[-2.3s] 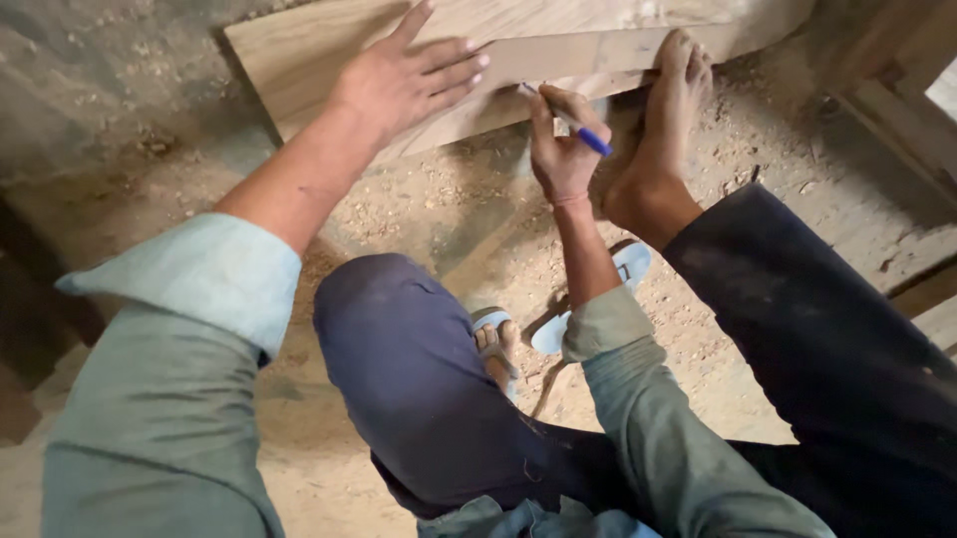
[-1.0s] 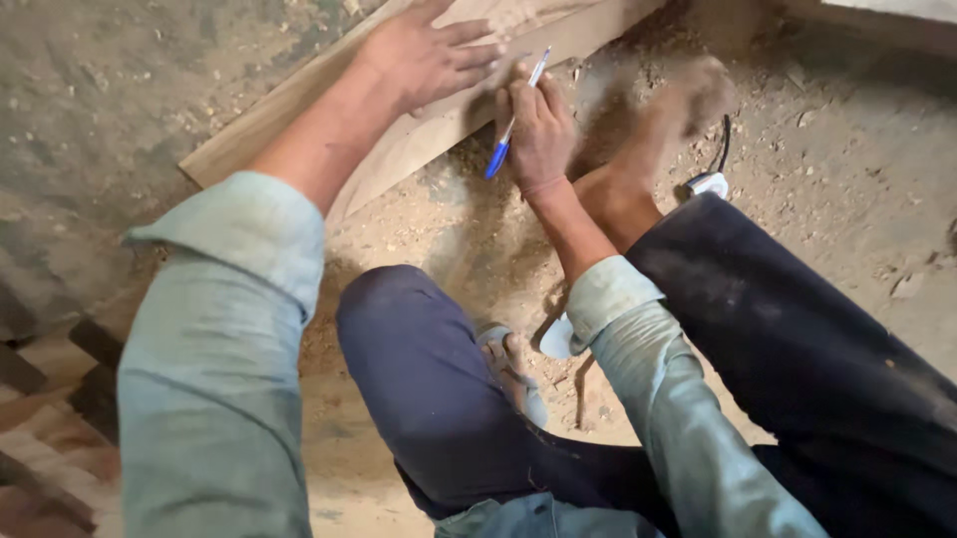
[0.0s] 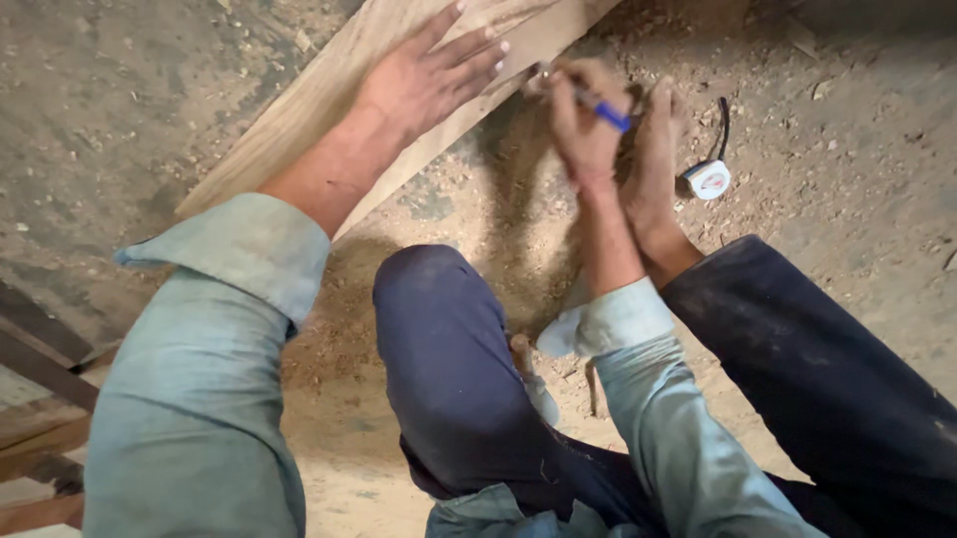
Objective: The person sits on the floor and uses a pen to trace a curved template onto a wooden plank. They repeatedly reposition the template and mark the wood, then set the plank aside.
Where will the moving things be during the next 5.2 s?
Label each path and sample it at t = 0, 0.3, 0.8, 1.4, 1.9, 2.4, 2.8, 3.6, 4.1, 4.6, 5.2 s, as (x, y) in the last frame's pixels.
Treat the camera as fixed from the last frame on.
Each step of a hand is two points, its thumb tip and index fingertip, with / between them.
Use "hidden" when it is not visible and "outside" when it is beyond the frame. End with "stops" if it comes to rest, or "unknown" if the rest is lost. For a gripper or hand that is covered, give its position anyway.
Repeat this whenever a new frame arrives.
blue-capped ballpoint pen: (588, 100) (582, 98) (652, 70) (594, 38) (587, 0) (591, 7) (591, 6) outside outside outside outside
thin curved brown template: (471, 72) (472, 69) (488, 60) (409, 104) (376, 104) (352, 88) (348, 94) (353, 89) (353, 89) (353, 85) (356, 76)
left hand: (443, 95)/(495, 72) (444, 93)/(495, 70) (447, 90)/(499, 64) (358, 129)/(367, 90) (306, 233)/(292, 211) (273, 232)/(257, 220) (270, 240)/(262, 230) (268, 239)/(266, 234) (259, 241)/(258, 236) (265, 240)/(259, 230) (311, 226)/(287, 218)
right hand: (554, 74)/(549, 73) (558, 66)/(557, 64) (628, 30)/(628, 18) (591, 15)/(560, 1) outside outside outside outside outside outside outside

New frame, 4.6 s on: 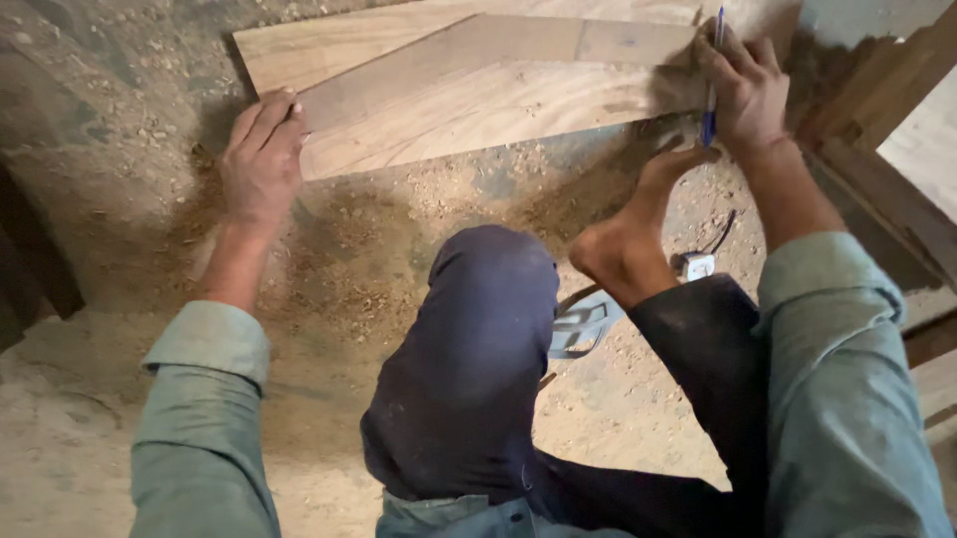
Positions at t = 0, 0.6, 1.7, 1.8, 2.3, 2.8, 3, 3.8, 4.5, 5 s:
blue-capped ballpoint pen: (715, 78) (726, 73) (308, 40) (296, 44) (274, 22) (343, 30) outside (655, 36) (742, 66) (726, 81)
thin curved brown template: (496, 39) (492, 33) (476, 37) (471, 38) (449, 44) (462, 40) (449, 52) (481, 62) stops
left hand: (299, 128)/(300, 115) (337, 144)/(312, 122) (426, 126)/(370, 80) (433, 127)/(370, 78) (421, 119)/(362, 76) (421, 137)/(372, 90) (410, 143)/(366, 98) (368, 173)/(337, 116) (353, 179)/(330, 135) (348, 176)/(327, 132)
right hand: (715, 70)/(700, 39) (712, 76)/(693, 29) (301, 91)/(297, 80) (296, 94)/(290, 82) (278, 71)/(272, 58) (325, 61)/(313, 57) (431, 29)/(421, 23) (625, 49)/(619, 36) (720, 46)/(717, 31) (709, 64)/(714, 42)

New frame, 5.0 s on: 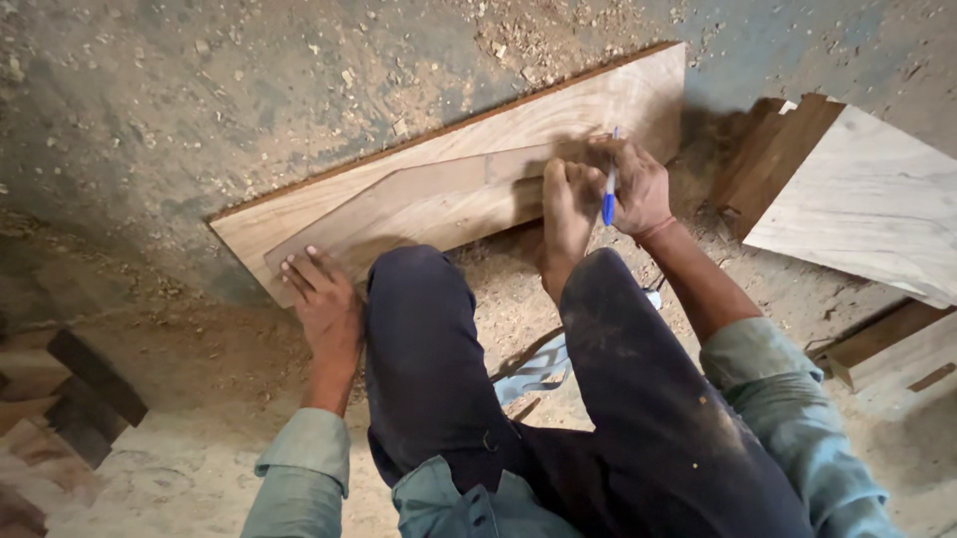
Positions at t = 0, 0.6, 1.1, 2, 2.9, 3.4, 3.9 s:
blue-capped ballpoint pen: (612, 176) (568, 141) (656, 129) (645, 181) (562, 147) (258, 215) (289, 192)
thin curved brown template: (414, 184) (412, 183) (414, 182) (412, 178) (411, 167) (396, 197) (373, 176)
left hand: (331, 278)/(309, 249) (330, 276)/(308, 248) (330, 277)/(309, 246) (331, 272)/(307, 241) (377, 260)/(333, 222) (390, 243)/(328, 219) (363, 225)/(337, 208)
right hand: (594, 167)/(598, 144) (543, 147)/(548, 141) (631, 132)/(630, 127) (627, 164)/(632, 155) (509, 159)/(514, 148) (275, 237)/(270, 231) (261, 205)/(259, 204)

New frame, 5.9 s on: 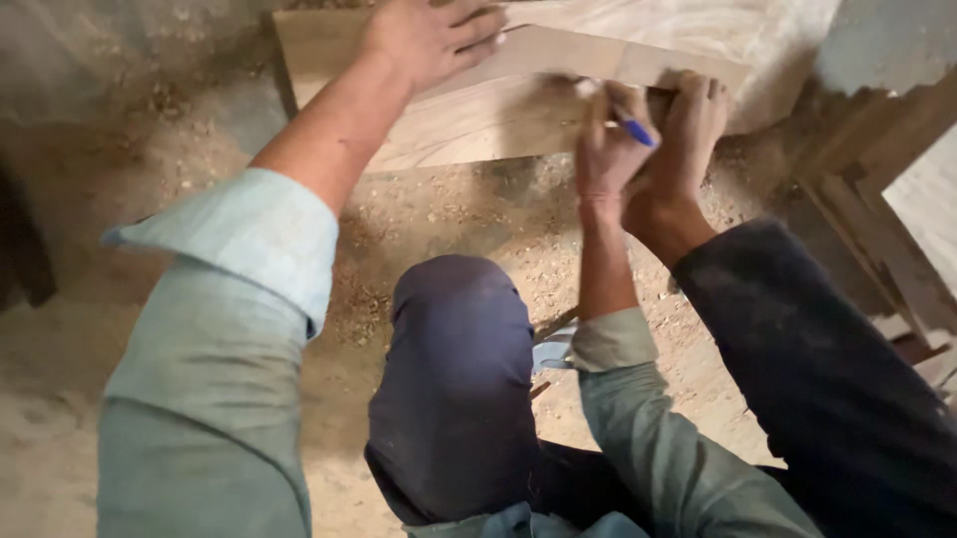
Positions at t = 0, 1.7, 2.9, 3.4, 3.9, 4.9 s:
blue-capped ballpoint pen: (621, 115) (606, 142) (747, 145) (748, 133) hidden hidden
thin curved brown template: (535, 49) hidden (590, 66) (597, 61) (575, 96) (532, 163)
wide pale wooden plank: (553, 72) (553, 72) (553, 72) (553, 72) (554, 70) (522, 74)
right hand: (601, 87)/(598, 84) (605, 122)/(605, 113) (752, 117)/(743, 116) (756, 98)/(748, 97) (728, 183)/(818, 171) unknown

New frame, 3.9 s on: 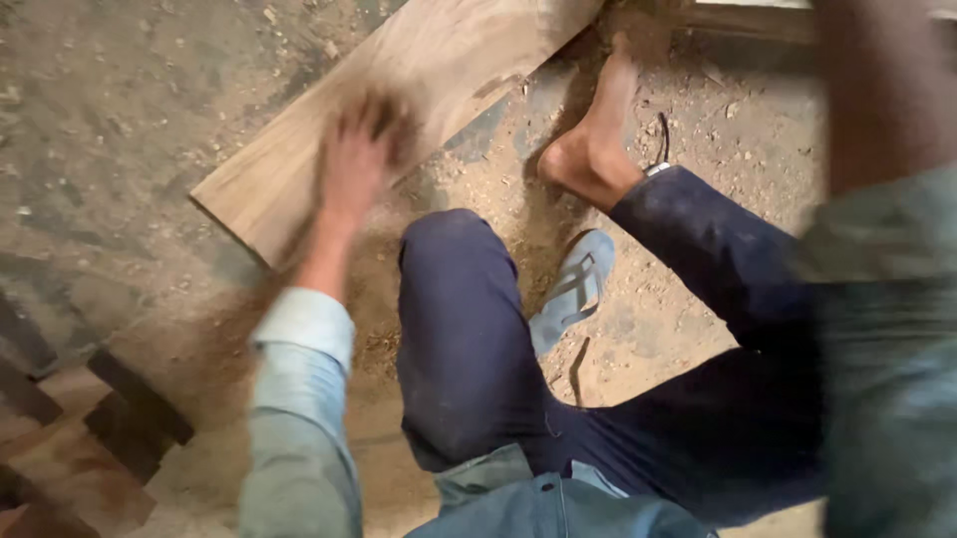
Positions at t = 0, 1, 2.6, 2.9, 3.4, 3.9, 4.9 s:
blue-capped ballpoint pen: hidden hidden outside outside outside (497, 4) (525, 128)
thin curved brown template: (432, 98) (434, 168) (434, 168) (434, 168) (434, 168) (434, 168) (402, 213)
wide pale wooden plank: (411, 90) (405, 107) outside stops
reddish knotty plank with bark edge: hidden hidden outside outside outside (398, 33) (420, 91)
left hand: (404, 154)/(405, 99) (243, 217)/(213, 231) outside outside outside (305, 231)/(314, 194) (249, 284)/(226, 270)

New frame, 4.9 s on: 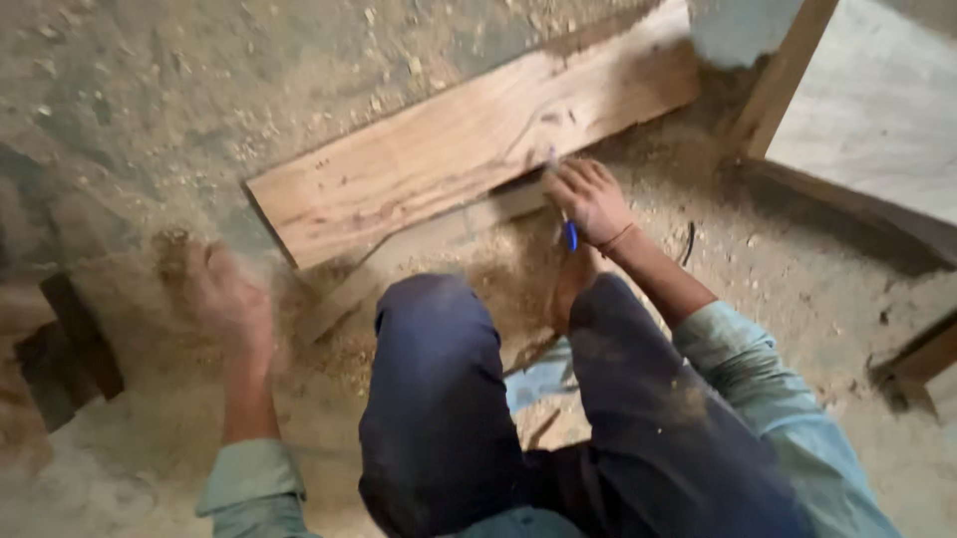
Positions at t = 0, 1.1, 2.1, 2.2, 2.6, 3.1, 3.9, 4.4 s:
blue-capped ballpoint pen: (564, 206) (638, 137) (644, 136) (644, 135) (642, 136) (642, 130) (445, 87) (331, 195)
thin curved brown template: (419, 245) (437, 162) (445, 160) (445, 160) (443, 162) (442, 158) (426, 158) (420, 173)
left hand: (239, 265)/(221, 244) (316, 267)/(312, 247) (313, 265)/(315, 250) (311, 266)/(317, 251) (300, 278)/(313, 251) (317, 278)/(318, 247) (401, 252)/(350, 221) (404, 259)/(356, 225)
right hand: (548, 196)/(543, 170) (630, 124)/(614, 117) (641, 128)/(623, 114) (637, 127)/(620, 114) (633, 126)/(610, 107) (631, 122)/(609, 106) (406, 108)/(403, 85) (315, 228)/(315, 217)

